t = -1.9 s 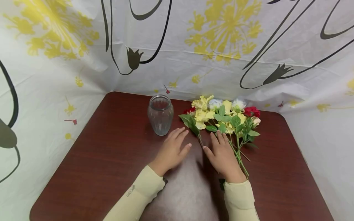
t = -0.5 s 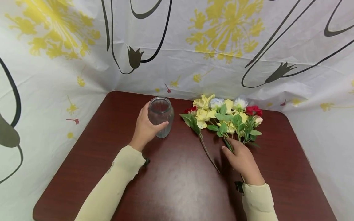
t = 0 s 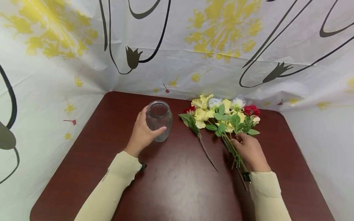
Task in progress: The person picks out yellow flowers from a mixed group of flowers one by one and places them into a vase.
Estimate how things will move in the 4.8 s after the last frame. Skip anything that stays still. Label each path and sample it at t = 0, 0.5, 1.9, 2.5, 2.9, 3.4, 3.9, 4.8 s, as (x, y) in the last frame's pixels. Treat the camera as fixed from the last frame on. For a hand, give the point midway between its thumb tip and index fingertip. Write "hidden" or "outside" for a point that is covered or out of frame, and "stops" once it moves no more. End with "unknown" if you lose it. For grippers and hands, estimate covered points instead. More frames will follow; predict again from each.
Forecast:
pale blue rose: (215, 104) (215, 105) (261, 88) (272, 120) stops
red flower with leafy stem: (251, 110) (251, 110) (251, 110) (251, 110) (251, 110) (251, 110) (251, 111) (245, 103)
right hand: (236, 138) (231, 142) (263, 136) (281, 160) (279, 153) (250, 145) (244, 148) (256, 142)

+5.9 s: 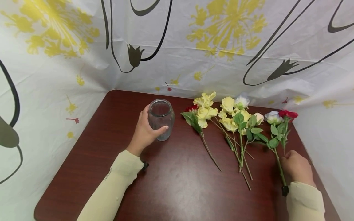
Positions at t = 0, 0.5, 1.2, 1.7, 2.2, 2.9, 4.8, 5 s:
red flower with leafy stem: (288, 115) (275, 114) stops
white rose: (241, 103) (241, 103) (241, 103) (241, 103) (242, 99) (276, 100) (291, 125) (291, 125)
right hand: (289, 159) (281, 152) (250, 137) (243, 133) (245, 133) (278, 141) (293, 148) (278, 143)

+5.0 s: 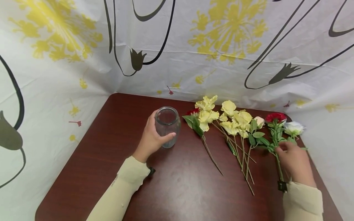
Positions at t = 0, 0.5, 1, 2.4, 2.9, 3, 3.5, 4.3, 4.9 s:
clear glass vase: (168, 126) (169, 128) (169, 127) (172, 128) (177, 129) stops
yellow iris: (242, 118) (242, 118) (242, 119) (249, 86) (267, 59) (272, 55) (279, 63) (217, 82) (205, 100)
left hand: (171, 121) (172, 121) (172, 121) (175, 122) (180, 124) stops
right hand: (280, 147) (249, 139) (248, 142) (239, 113) (238, 94) (237, 91) (232, 88) (200, 107) (192, 117)

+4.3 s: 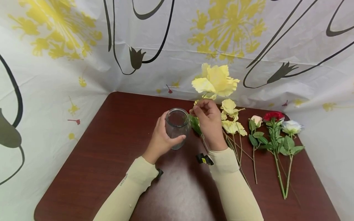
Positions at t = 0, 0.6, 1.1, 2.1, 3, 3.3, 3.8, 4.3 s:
yellow iris: (216, 81) (205, 99) (201, 106) (197, 106) stops
yellow iris: (229, 108) (229, 108) (229, 108) (228, 108) (242, 103) (249, 94) (254, 81) (253, 81)
right hand: (199, 106) (191, 115) (199, 118) (243, 122) (244, 122) (247, 115) (252, 104) (240, 104)

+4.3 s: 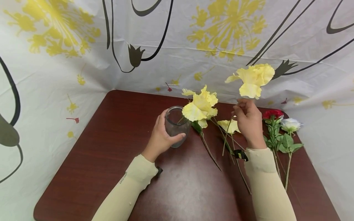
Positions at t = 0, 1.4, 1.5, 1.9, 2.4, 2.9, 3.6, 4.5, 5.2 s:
yellow iris: (254, 79) (295, 92) (303, 92) (314, 87) (268, 83) (237, 85) (210, 97) stops
right hand: (240, 102) (249, 99) (253, 97) (257, 89) (226, 93) (206, 100) (196, 116) (235, 133) (238, 139)

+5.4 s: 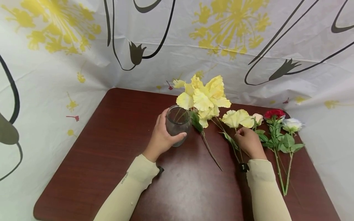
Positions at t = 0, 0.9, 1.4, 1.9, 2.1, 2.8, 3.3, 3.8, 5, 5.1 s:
yellow iris with long leaf: (238, 119) (255, 98) (274, 96) (291, 95) (298, 93) (318, 84) (324, 82) (316, 84) (298, 80) (302, 81)
right hand: (240, 135) (250, 116) (260, 112) (269, 112) (273, 112) (282, 105) (278, 101) (271, 100) (260, 93) (262, 92)

